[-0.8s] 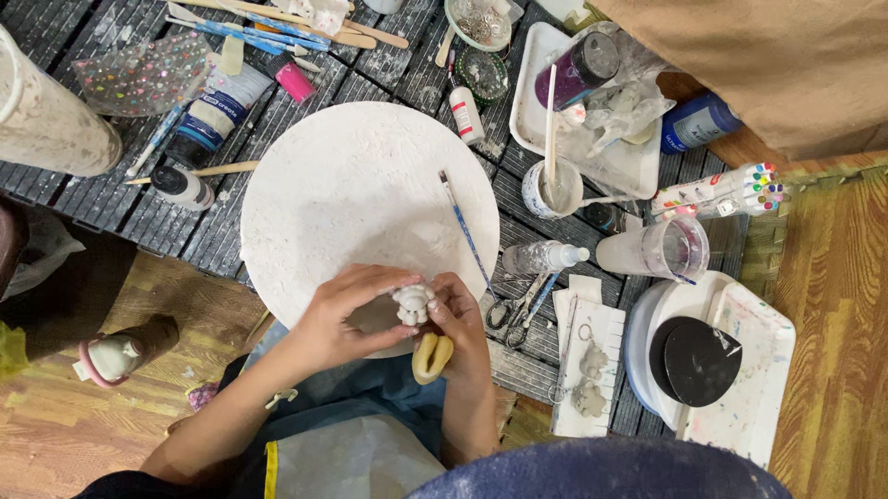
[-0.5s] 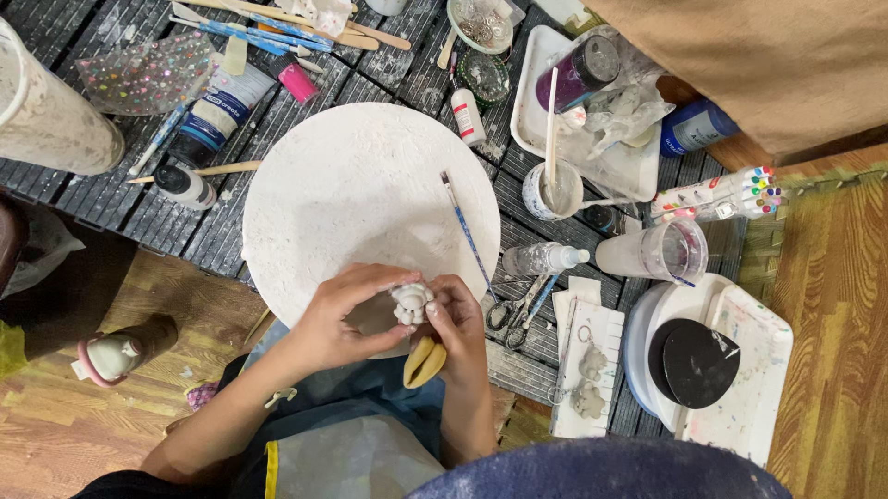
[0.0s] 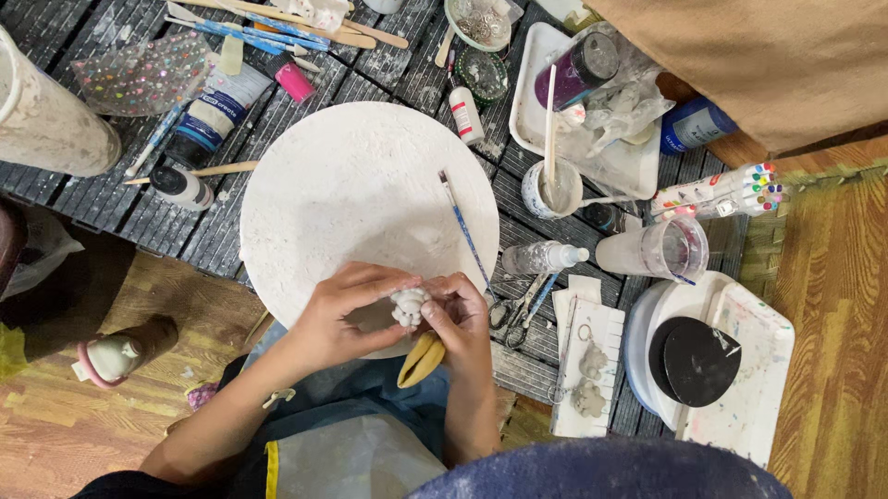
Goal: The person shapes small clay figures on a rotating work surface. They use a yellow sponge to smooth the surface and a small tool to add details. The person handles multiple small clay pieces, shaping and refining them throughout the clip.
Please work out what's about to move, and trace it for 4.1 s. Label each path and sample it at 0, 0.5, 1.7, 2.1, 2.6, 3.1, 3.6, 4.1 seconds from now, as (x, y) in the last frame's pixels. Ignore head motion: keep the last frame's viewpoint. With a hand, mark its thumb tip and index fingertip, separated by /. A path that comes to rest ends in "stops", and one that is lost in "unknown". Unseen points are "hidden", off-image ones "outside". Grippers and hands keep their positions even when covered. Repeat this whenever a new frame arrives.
small gray clay figure: (408, 306) (403, 303) (416, 298) (415, 300) (416, 308) (425, 300) (432, 299) (428, 312)
yellow round sponge: (420, 360) (418, 389) (391, 393) stops
right hand: (427, 302)/(435, 293) (429, 302)/(420, 293) (438, 303)/(416, 279) (427, 309)/(414, 280) (416, 312)/(416, 294) (409, 313)/(429, 281) (420, 308)/(441, 284) (418, 315)/(441, 299)

